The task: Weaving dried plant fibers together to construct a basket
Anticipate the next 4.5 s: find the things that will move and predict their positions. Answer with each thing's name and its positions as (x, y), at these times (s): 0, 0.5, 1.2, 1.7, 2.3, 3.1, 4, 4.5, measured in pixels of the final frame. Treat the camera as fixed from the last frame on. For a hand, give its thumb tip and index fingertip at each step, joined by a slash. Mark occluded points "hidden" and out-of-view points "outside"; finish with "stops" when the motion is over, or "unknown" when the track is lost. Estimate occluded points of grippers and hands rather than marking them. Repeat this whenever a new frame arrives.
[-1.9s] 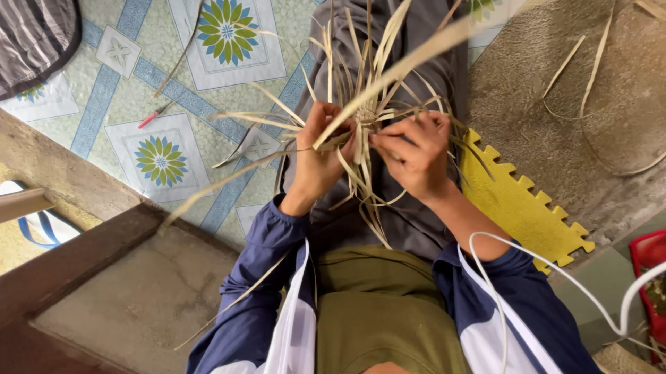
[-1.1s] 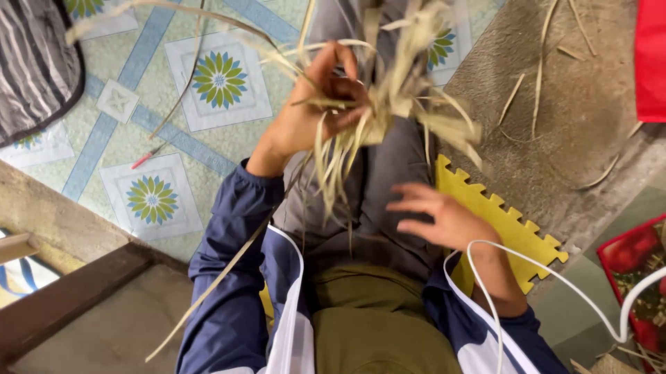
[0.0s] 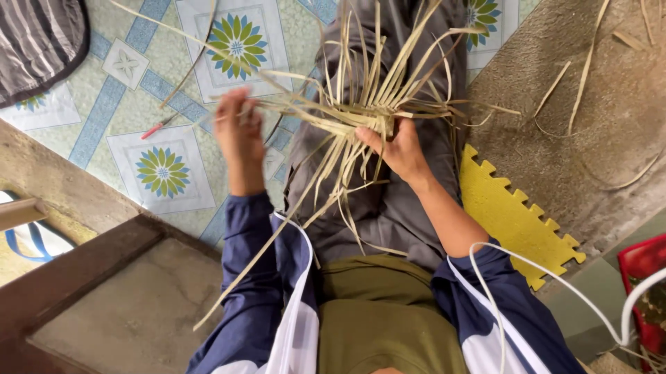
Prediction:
partly woven basket with loose fiber strands: (370, 121) (371, 117) (377, 111) (371, 106) (375, 107) (385, 132) (376, 135) (373, 138)
left hand: (239, 91)/(234, 95) (368, 137)/(364, 110) (379, 113)/(370, 123) (382, 92)/(372, 108) (381, 110)/(377, 115) (384, 134)/(388, 133) (376, 153)/(383, 132) (377, 139)/(373, 140)
right hand: (354, 130)/(370, 109) (371, 112)/(367, 101) (396, 90)/(395, 92) (381, 86)/(384, 82) (378, 102)/(381, 91) (390, 139)/(397, 135) (377, 140)/(376, 126) (377, 141)/(380, 136)

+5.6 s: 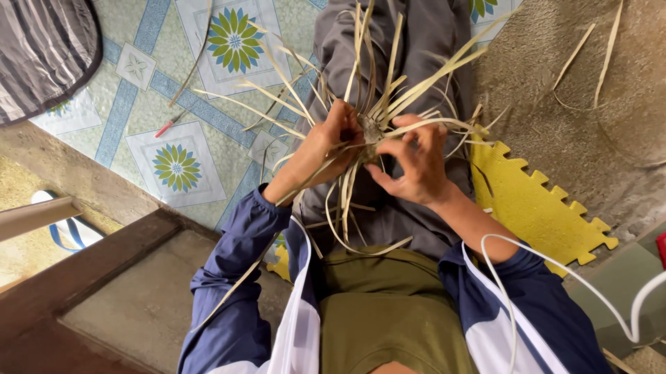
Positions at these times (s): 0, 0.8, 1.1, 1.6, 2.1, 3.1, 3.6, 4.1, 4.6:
partly woven basket with loose fiber strands: (367, 136) (374, 129) (375, 125) (383, 128) stops
left hand: (362, 147)/(357, 127) (370, 145)/(359, 122) (372, 144)/(367, 122) (376, 144)/(380, 132) (378, 138)/(380, 136) (376, 140)/(378, 132) (382, 129)/(379, 122) (382, 135)/(381, 130) (383, 137)/(381, 139)
right hand: (369, 160)/(382, 148) (374, 135)/(379, 138) (375, 127)/(384, 130) (389, 138)/(403, 124) (389, 147)/(391, 154) (383, 126)/(387, 126) (385, 130)/(386, 131) (386, 126)/(390, 122) (382, 135)/(389, 128)

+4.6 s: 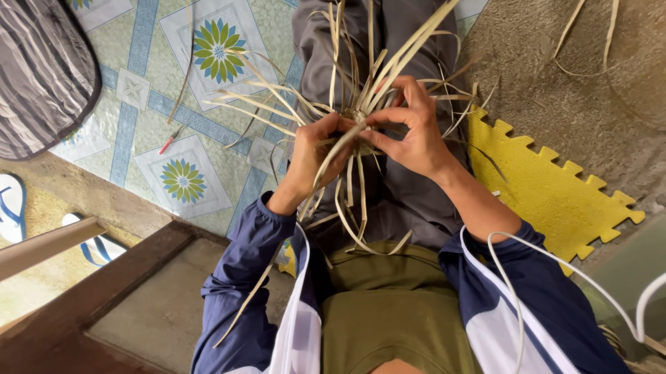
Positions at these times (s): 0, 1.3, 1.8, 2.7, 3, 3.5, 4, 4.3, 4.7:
partly woven basket with loose fiber strands: (358, 125) (359, 127) (356, 129) (355, 128) (359, 127) (361, 116) (363, 116) (358, 117) (333, 115)
left hand: (359, 135)/(357, 137) (355, 135)/(351, 131) (357, 133)/(340, 120) (358, 133)/(345, 115) (363, 132)/(348, 111) (371, 129)/(356, 112) (364, 131)/(364, 121) (364, 139)/(366, 129) (332, 112)/(325, 109)
right hand: (361, 132)/(368, 124) (363, 150)/(362, 148) (363, 164)/(360, 144) (357, 128)/(370, 119) (367, 123)/(375, 127) (374, 145)/(376, 135) (377, 136)/(384, 133) (368, 138)/(372, 131) (348, 153)/(345, 129)

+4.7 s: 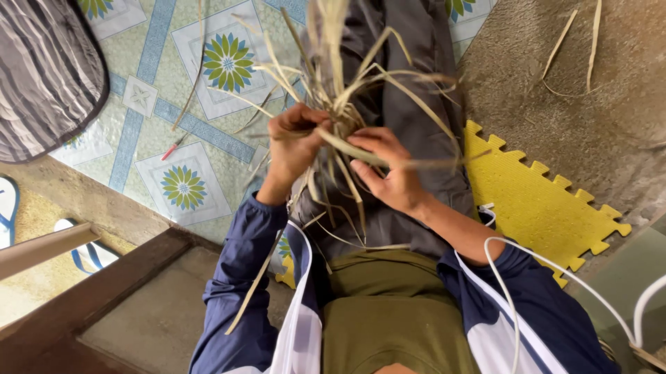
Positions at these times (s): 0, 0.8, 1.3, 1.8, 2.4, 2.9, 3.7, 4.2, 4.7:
partly woven basket with loose fiber strands: (338, 125) (330, 137) (349, 126) (355, 127) (358, 137) (358, 137) (363, 139) stops
left hand: (338, 122)/(331, 119) (325, 147)/(317, 141) (351, 142)/(347, 139) (363, 142)/(358, 141) (359, 145)/(354, 145) (355, 146)/(351, 139) (365, 151)/(358, 133) (361, 156)/(358, 146) (368, 155)/(367, 143)
right hand: (352, 161)/(350, 138) (352, 161)/(352, 156) (356, 133)/(352, 126) (365, 125)/(374, 121) (359, 157)/(360, 160) (358, 169)/(363, 148) (364, 171)/(366, 172) (382, 157)/(382, 151) (372, 155)/(373, 150)

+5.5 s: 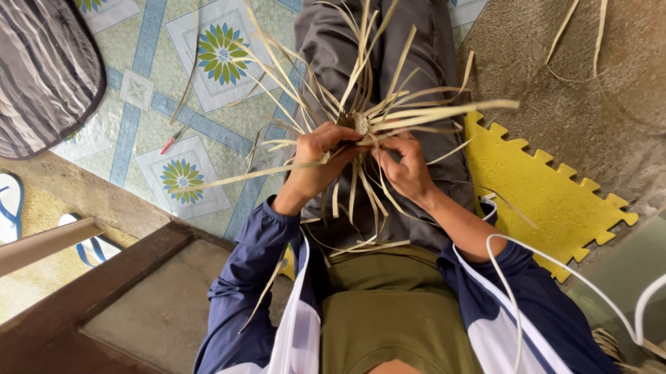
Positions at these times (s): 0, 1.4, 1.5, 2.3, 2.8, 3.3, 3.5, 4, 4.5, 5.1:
partly woven basket with loose fiber strands: (360, 130) (360, 132) (360, 132) (366, 127) (380, 100) (340, 101) (341, 103) (331, 108) (352, 135) (341, 132)
left hand: (362, 148)/(362, 135) (357, 144)/(349, 128) (360, 143)/(351, 127) (370, 145)/(364, 127) (383, 108)/(383, 79) (332, 82)/(331, 73) (333, 101)/(330, 90) (332, 109)/(326, 87) (359, 136)/(362, 115) (343, 138)/(347, 127)
right hand: (376, 148)/(367, 150) (362, 166)/(362, 147) (360, 167)/(361, 145) (388, 112)/(391, 128) (361, 129)/(404, 73) (349, 124)/(362, 95) (349, 127)/(370, 87) (346, 108)/(345, 97) (364, 136)/(362, 115) (348, 140)/(355, 131)

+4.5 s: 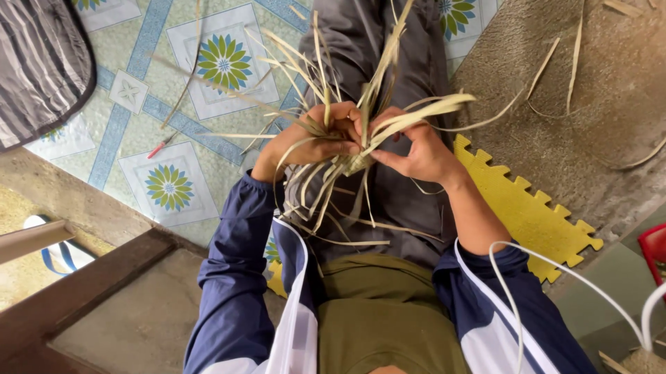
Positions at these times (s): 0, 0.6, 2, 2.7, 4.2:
partly woven basket with loose fiber strands: (357, 154) (345, 150) (344, 159) (344, 157) (335, 145)
left hand: (364, 156)/(368, 135) (349, 156)/(354, 146) (340, 154)/(339, 147) (341, 157)/(336, 156) (342, 191)/(334, 208)
right hand: (367, 155)/(367, 136) (349, 157)/(357, 150) (353, 163)/(361, 160) (349, 163)/(355, 160) (337, 149)/(347, 145)

